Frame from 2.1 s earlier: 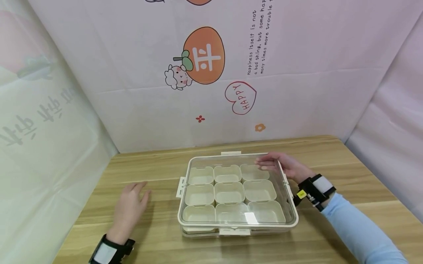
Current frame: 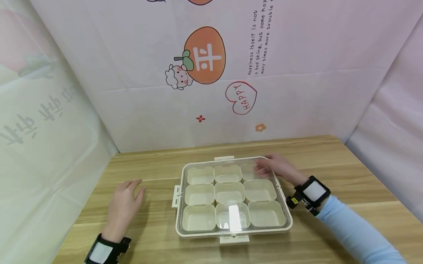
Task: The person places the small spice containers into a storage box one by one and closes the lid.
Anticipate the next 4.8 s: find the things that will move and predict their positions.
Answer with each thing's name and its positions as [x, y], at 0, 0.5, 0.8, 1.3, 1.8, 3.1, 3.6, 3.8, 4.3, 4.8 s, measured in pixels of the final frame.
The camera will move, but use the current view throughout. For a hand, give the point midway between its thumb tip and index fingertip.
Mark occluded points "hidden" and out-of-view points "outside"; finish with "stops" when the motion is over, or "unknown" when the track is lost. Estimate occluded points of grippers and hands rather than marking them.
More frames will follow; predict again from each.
left hand: [147, 186] [148, 186] [148, 186] [148, 186] [148, 186] [150, 186] [150, 186] [150, 186] [152, 187] [166, 182]
right hand: [261, 162] [263, 161] [264, 160] [264, 159] [265, 158] [270, 157] stops

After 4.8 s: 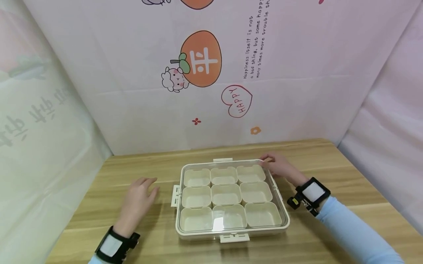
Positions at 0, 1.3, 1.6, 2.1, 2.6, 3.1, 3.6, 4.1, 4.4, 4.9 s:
left hand: [161, 184] [184, 185] [184, 185] [188, 181] [189, 185] [189, 186] [191, 187] [191, 183] [191, 183] [214, 194]
right hand: [264, 162] [277, 178] [277, 180] [280, 177] [284, 185] [285, 187] [280, 185] [279, 187] [279, 185] [275, 171]

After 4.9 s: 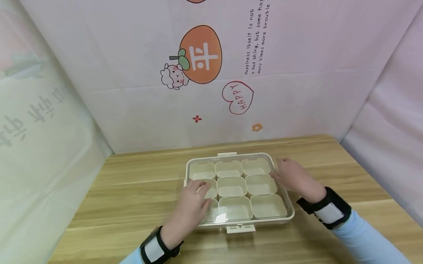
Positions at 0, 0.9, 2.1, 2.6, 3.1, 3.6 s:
left hand: [215, 192] [250, 222] [252, 228] stops
right hand: [277, 168] [233, 159] [231, 159] [231, 161] stops

